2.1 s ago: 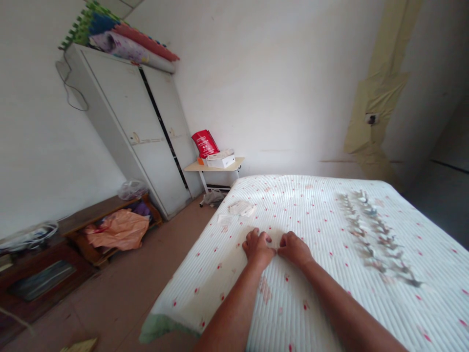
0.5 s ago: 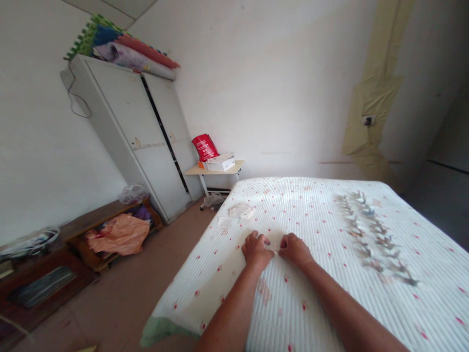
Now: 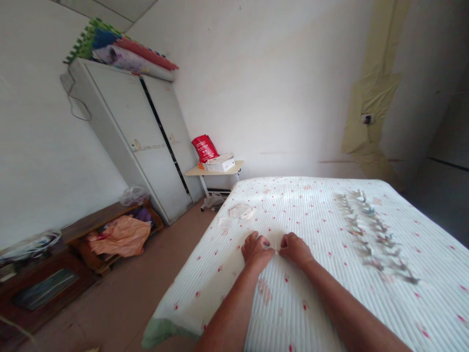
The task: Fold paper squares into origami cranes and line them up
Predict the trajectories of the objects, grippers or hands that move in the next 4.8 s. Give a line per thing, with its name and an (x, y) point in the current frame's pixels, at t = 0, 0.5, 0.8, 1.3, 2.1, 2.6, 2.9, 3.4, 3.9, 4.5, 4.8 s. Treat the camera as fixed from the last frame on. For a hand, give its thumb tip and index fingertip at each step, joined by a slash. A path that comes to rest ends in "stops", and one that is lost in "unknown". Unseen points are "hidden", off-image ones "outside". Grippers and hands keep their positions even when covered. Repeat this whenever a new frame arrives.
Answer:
left hand: (271, 253)/(268, 246) (274, 255)/(267, 246) (274, 255)/(267, 246) (273, 254)/(268, 246) (269, 254)/(269, 246) (268, 251)/(269, 246) (269, 251)/(271, 248) (274, 251)/(274, 249) (276, 254)/(277, 251) (271, 249)/(273, 246) (267, 245)/(270, 245)

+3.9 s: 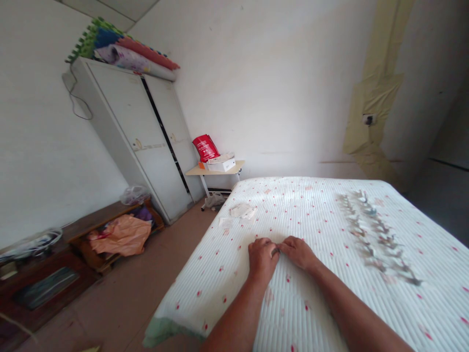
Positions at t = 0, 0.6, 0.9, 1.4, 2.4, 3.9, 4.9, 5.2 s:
left hand: (277, 254)/(278, 251) (272, 249)/(274, 246) (269, 245)/(271, 245) (270, 245)/(271, 249) (271, 249)/(274, 249) (267, 247)/(272, 243) stops
right hand: (281, 244)/(282, 255) (284, 243)/(282, 250) (282, 246)/(280, 252) (282, 246)/(276, 244) (277, 246)/(277, 249) (276, 250)/(269, 250) (276, 248)/(273, 256) (275, 251)/(270, 253)

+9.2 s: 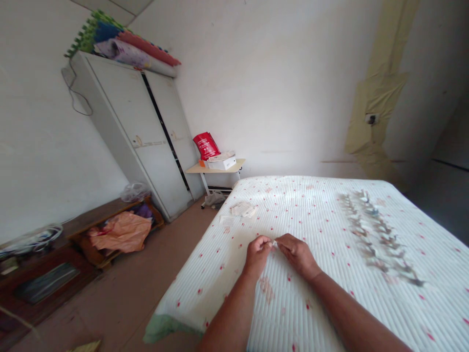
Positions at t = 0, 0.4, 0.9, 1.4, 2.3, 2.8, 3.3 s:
right hand: (280, 244)/(272, 244) (281, 243)/(275, 242) (280, 244)/(279, 248) (281, 243)/(278, 247) (285, 243)/(275, 235) (284, 244)/(276, 239) (284, 245)/(276, 239)

